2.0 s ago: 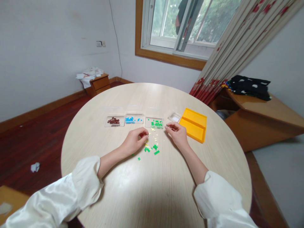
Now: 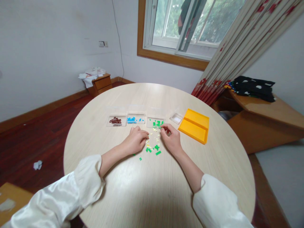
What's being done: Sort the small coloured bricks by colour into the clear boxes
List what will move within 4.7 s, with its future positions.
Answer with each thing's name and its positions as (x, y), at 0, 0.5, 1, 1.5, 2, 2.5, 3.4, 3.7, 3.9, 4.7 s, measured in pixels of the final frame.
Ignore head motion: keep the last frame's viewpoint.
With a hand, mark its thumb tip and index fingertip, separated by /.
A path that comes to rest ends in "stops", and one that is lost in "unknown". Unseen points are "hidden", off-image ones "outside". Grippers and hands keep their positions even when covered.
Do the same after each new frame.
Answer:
tiny green brick: hidden hidden hidden hidden (148, 136) (148, 135) (150, 134) (154, 129) hidden hidden
left hand: (144, 139)/(149, 142) (146, 139)/(148, 141) (144, 138)/(148, 139) (145, 138)/(148, 139) (146, 137)/(148, 138) (146, 136)/(148, 137) (148, 136)/(147, 137) (147, 134)/(147, 135) (146, 133)/(147, 134) (145, 142)/(150, 145)
right hand: (162, 129)/(160, 128) (164, 128)/(161, 121) (163, 135)/(158, 137) (164, 135)/(159, 136) (165, 133)/(158, 134) (162, 132)/(157, 125) (153, 138)/(148, 138) (158, 134)/(153, 131) (163, 129)/(163, 118) (161, 146)/(157, 148)

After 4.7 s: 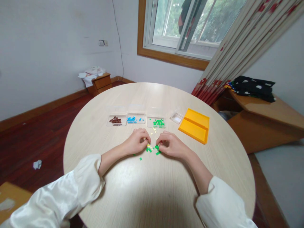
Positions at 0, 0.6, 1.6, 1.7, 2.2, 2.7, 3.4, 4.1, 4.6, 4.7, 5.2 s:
small green brick: (157, 147) (157, 147) (157, 135) (155, 135) (153, 136) (152, 136) (152, 136) (152, 136) (152, 136) (154, 134) (162, 119)
left hand: (146, 141)/(150, 145) (147, 153)/(150, 152) (148, 146)/(149, 146) (149, 141)/(150, 143) (152, 140)/(151, 143) (151, 138)/(151, 141) (152, 140)/(150, 142) (152, 139)/(149, 141) (152, 138)/(149, 142) (151, 136)/(148, 141) (148, 131)/(147, 137)
right hand: (162, 146)/(157, 148) (160, 147)/(155, 147) (158, 137)/(156, 137) (157, 138)/(154, 137) (153, 140)/(148, 140) (154, 138)/(148, 135) (155, 138)/(149, 133) (153, 137)/(151, 131) (153, 138)/(150, 135) (155, 135)/(152, 133) (164, 122)/(163, 120)

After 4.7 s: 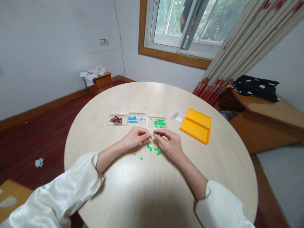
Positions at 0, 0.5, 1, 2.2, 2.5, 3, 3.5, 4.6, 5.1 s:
small green brick: (155, 134) (163, 119) (162, 120) hidden hidden hidden hidden hidden hidden
left hand: (152, 135)/(149, 141) (148, 131)/(148, 137) (149, 142)/(150, 143) (147, 137)/(146, 136) (148, 137)/(147, 136) (149, 146)/(149, 145) (146, 144)/(148, 144) (146, 143)/(147, 145) (147, 141)/(148, 141)
right hand: (155, 135)/(153, 133) (165, 121)/(163, 120) (164, 121)/(161, 121) (149, 136)/(147, 138) (147, 137)/(146, 138) (163, 122)/(162, 123) (160, 123)/(158, 123) (159, 150)/(156, 150) (156, 150)/(155, 149)

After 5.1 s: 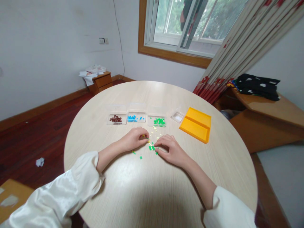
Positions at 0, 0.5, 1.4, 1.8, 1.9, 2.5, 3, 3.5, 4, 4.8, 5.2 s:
square green brick: (154, 148) (153, 146) (152, 139) (157, 133) (161, 127) (161, 121) hidden hidden hidden hidden hidden
left hand: (147, 140)/(148, 140) (150, 143)/(151, 141) (150, 139)/(151, 138) (150, 134)/(148, 136) (148, 132)/(144, 137) (149, 139)/(148, 141) (148, 143)/(154, 144) (149, 144)/(152, 145) (147, 144)/(150, 146) stops
right hand: (156, 149)/(154, 148) (156, 146)/(154, 148) (154, 141)/(152, 141) (159, 134)/(157, 135) (163, 130)/(161, 130) (163, 122)/(159, 121) (161, 146)/(157, 147) (159, 150)/(157, 149) (161, 149)/(156, 149) (160, 147)/(158, 148) (161, 146)/(160, 146)

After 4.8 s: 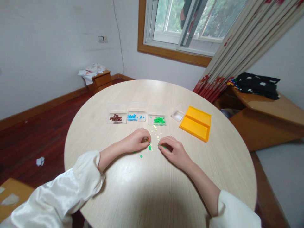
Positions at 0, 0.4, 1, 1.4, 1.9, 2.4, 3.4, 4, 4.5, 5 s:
small green brick: (159, 147) (160, 147) (160, 143) (157, 144) (156, 144) (156, 145) (158, 140) (166, 119) hidden hidden
left hand: (147, 143)/(149, 144) (149, 142)/(150, 143) (153, 143)/(152, 145) (155, 146)/(154, 147) (154, 145)/(153, 146) (154, 145)/(154, 146) (154, 141)/(150, 143) (147, 131)/(142, 136) (141, 127)/(141, 130) (148, 145)/(148, 146)
right hand: (161, 146)/(159, 147) (162, 144)/(160, 145) (160, 145)/(161, 145) (157, 146)/(158, 147) (156, 146)/(155, 147) (155, 147)/(154, 144) (160, 142)/(157, 143) (168, 120)/(166, 121) (166, 119)/(164, 118) (163, 150)/(161, 148)

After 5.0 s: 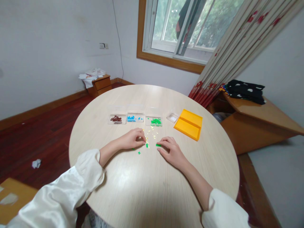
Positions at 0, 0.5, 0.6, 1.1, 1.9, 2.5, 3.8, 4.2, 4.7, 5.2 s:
long flat green brick: (159, 146) (160, 143) (161, 142) (161, 141) (163, 130) (160, 121) hidden hidden hidden hidden
rectangular green brick: (147, 145) (147, 147) (147, 147) (146, 146) (146, 129) (147, 119) hidden hidden hidden hidden
left hand: (145, 143)/(145, 144) (148, 150)/(149, 148) (147, 149)/(149, 148) (146, 146)/(148, 148) (146, 131)/(147, 131) (147, 121)/(148, 120) (142, 124)/(139, 129) stops
right hand: (159, 147)/(157, 145) (160, 143)/(157, 142) (161, 142)/(157, 141) (162, 141)/(159, 140) (163, 132)/(161, 131) (161, 122)/(159, 120) (132, 152)/(135, 150) (132, 150)/(132, 152) (135, 150)/(134, 154) (136, 151)/(135, 153)

